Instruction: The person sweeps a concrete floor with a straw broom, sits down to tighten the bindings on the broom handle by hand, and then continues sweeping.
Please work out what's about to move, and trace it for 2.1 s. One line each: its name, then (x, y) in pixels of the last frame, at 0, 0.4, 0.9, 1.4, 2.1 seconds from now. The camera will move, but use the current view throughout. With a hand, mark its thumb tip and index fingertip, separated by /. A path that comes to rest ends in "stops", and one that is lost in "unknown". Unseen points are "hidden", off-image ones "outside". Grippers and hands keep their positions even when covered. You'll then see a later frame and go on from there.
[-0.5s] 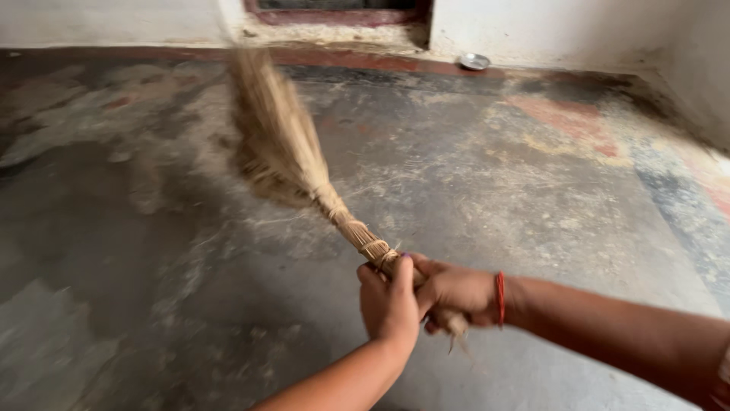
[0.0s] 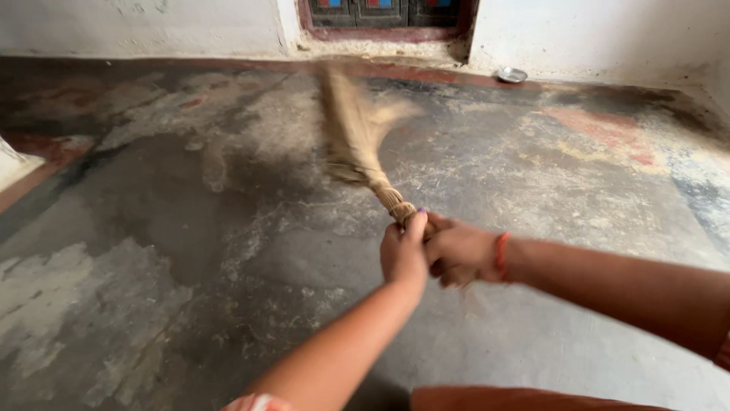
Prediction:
straw broom: (375, 179) (402, 209) (316, 232) (252, 252) (260, 271)
left hand: (421, 219)/(424, 229) (427, 237)/(433, 249) (383, 256)/(373, 268) (334, 255)/(318, 267) (347, 274)/(332, 291)
right hand: (425, 266)/(410, 243) (420, 271)/(418, 257) (390, 287)/(381, 264) (355, 291)/(337, 268) (371, 307)/(346, 280)

